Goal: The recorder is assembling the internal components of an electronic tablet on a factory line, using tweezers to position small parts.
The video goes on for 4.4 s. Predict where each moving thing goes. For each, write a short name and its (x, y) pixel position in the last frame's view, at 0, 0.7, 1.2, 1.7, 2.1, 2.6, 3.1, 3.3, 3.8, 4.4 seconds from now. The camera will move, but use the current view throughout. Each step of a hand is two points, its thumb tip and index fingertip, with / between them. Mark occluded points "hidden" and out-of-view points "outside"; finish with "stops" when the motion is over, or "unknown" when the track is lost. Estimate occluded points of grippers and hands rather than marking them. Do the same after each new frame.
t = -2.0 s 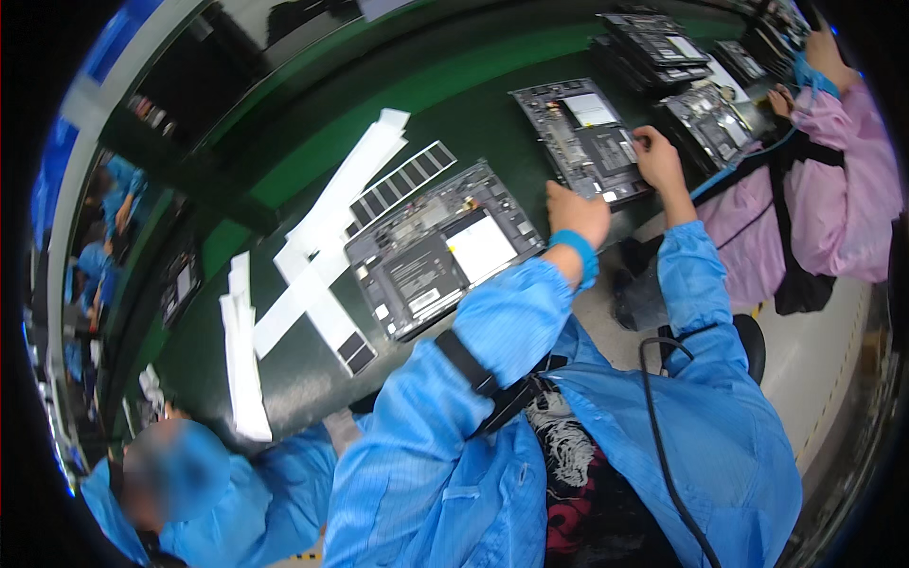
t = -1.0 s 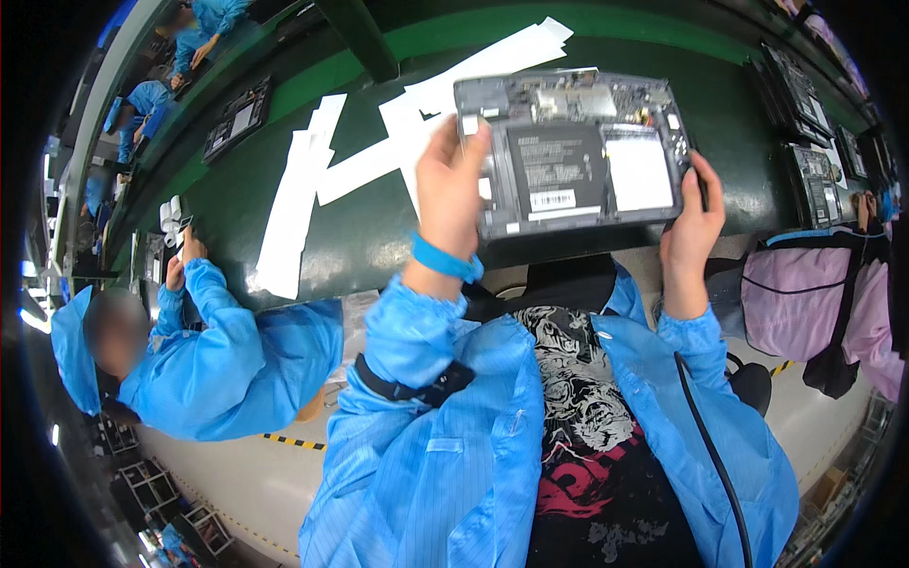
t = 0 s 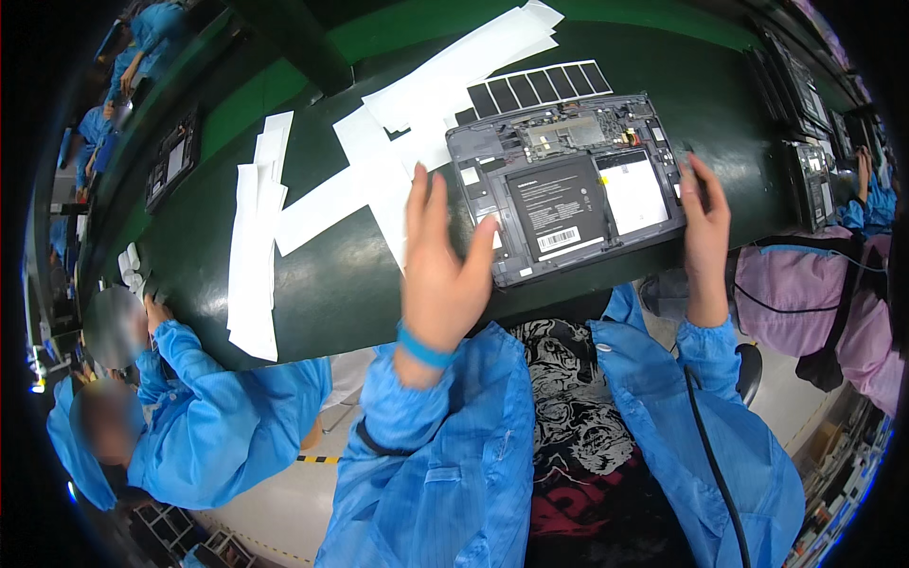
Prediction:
black tweezers: (695, 173) (438, 302) (449, 289) (452, 289) (446, 292) (437, 301) (471, 329) (497, 335) (455, 333) (435, 309)
left hand: (475, 223)/(436, 183) (407, 319)/(387, 276) unknown
right hand: (690, 180)/(691, 158) (415, 299)/(421, 296) (431, 286)/(433, 287) (433, 285)/(436, 287) (431, 287)/(420, 274) (422, 299)/(413, 280) (448, 325)/(434, 302) (473, 344)/(459, 314) (462, 365)/(460, 336) (412, 317)/(409, 305)

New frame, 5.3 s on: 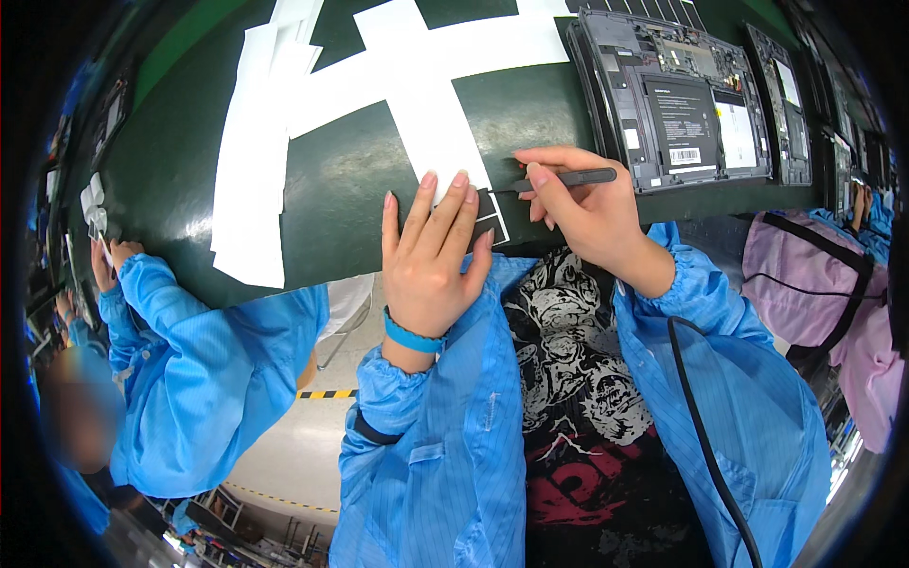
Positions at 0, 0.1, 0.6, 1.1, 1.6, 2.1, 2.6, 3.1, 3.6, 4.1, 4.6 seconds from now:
black tweezers: (557, 180) (560, 185) (577, 224) (781, 145) (712, 45) (700, 44) (701, 47) (697, 48) (708, 46) (718, 243) (542, 220)
small black adhesive pad: (483, 195) (484, 195) (493, 212) (747, 139) (672, 39) (653, 43) (649, 46) (642, 49) (644, 48) (644, 48) hidden
left hand: (474, 236)/(475, 191) (474, 236)/(476, 191) (468, 237)/(470, 195) (581, 143)/(579, 129) (597, 29)/(580, 4) (595, 37)/(574, 16) (596, 37)/(577, 19) (621, 63)/(628, 24) (642, 96)/(645, 53) (445, 240)/(440, 179) (446, 243)/(434, 184)
right hand: (532, 175)/(518, 165) (532, 180)/(517, 161) (548, 208)/(532, 183) (790, 136)/(768, 125) (707, 33)/(682, 32) (699, 34)/(679, 32) (702, 35)/(681, 36) (695, 37)/(679, 33) (707, 35)/(688, 33) (710, 269)/(698, 240) (517, 228)/(517, 219)

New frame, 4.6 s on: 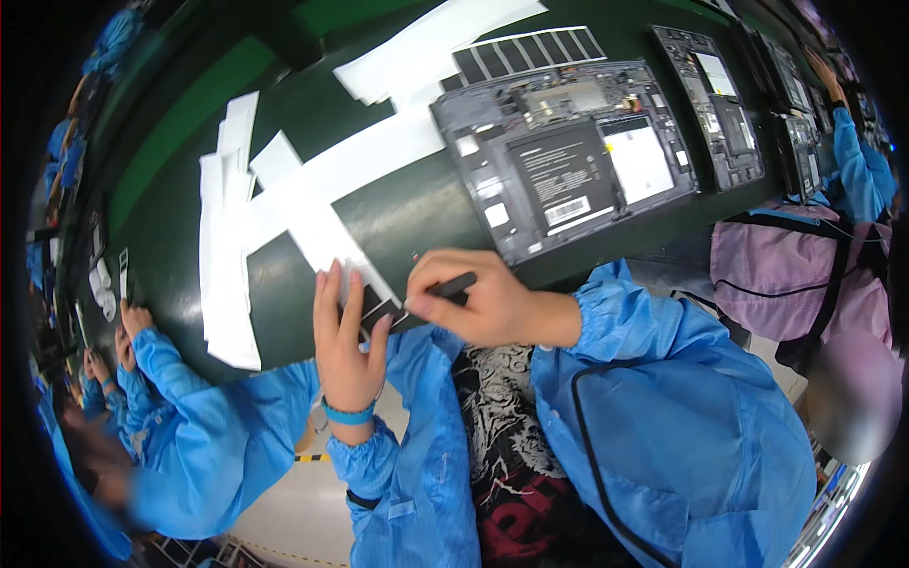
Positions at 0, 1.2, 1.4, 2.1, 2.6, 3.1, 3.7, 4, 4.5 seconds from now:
black tweezers: (438, 294) (427, 253) (427, 268) (736, 164) (666, 74) stops
small black adhesive pad: (371, 300) (371, 300) (378, 289) (673, 153) (627, 85) stops
left hand: (382, 316)/(360, 271) (402, 309)/(375, 277) (401, 304)/(380, 277) (506, 183)/(506, 172) (614, 100)/(599, 97) (616, 113)/(600, 110) (607, 107)/(596, 106) (598, 73)/(595, 67) (608, 86)/(602, 82)
right hand: (413, 306)/(418, 296) (408, 253)/(397, 242) (411, 263)/(391, 242) (751, 153)/(731, 137) (672, 65)/(655, 62) stops

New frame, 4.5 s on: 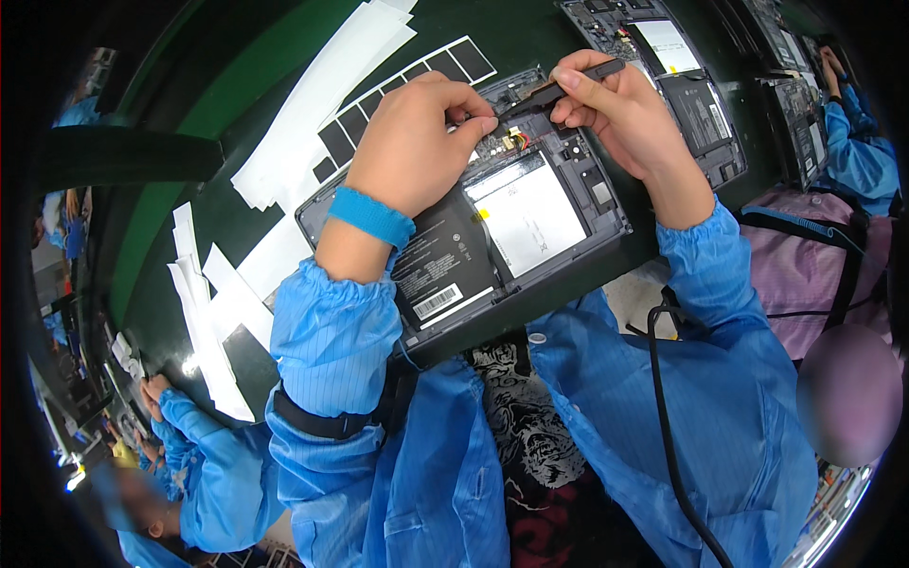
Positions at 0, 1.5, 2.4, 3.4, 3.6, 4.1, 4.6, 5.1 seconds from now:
black tweezers: (561, 89) (562, 105) (665, 72) (359, 107) (357, 105) (355, 109) (351, 48) (490, 81)
small black adhesive pad: (324, 169) (324, 169) (324, 169) (324, 169) (324, 169) (326, 166) (283, 132) (416, 144)
left hand: (484, 124)/(480, 119) (484, 117)/(461, 119) (447, 193)/(399, 179) (310, 201)/(314, 160) (307, 207)/(329, 168) (316, 209)/(340, 170) (314, 201)/(340, 165) (409, 133)/(399, 152)
right hand: (564, 75)/(550, 75) (555, 94)/(548, 99) (719, 59)/(663, 52) (337, 120)/(351, 122) (336, 118)/(351, 118) (337, 123)/(346, 116) (325, 43)/(325, 43) (482, 62)/(481, 53)

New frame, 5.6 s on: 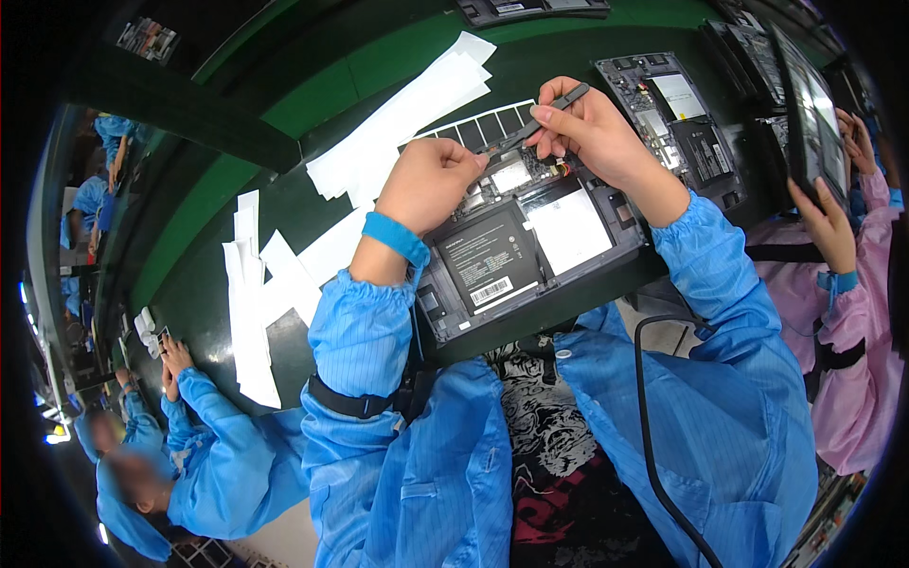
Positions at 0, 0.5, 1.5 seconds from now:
left hand: (485, 160)/(473, 174) (483, 161)/(466, 174) (488, 160)/(454, 173)

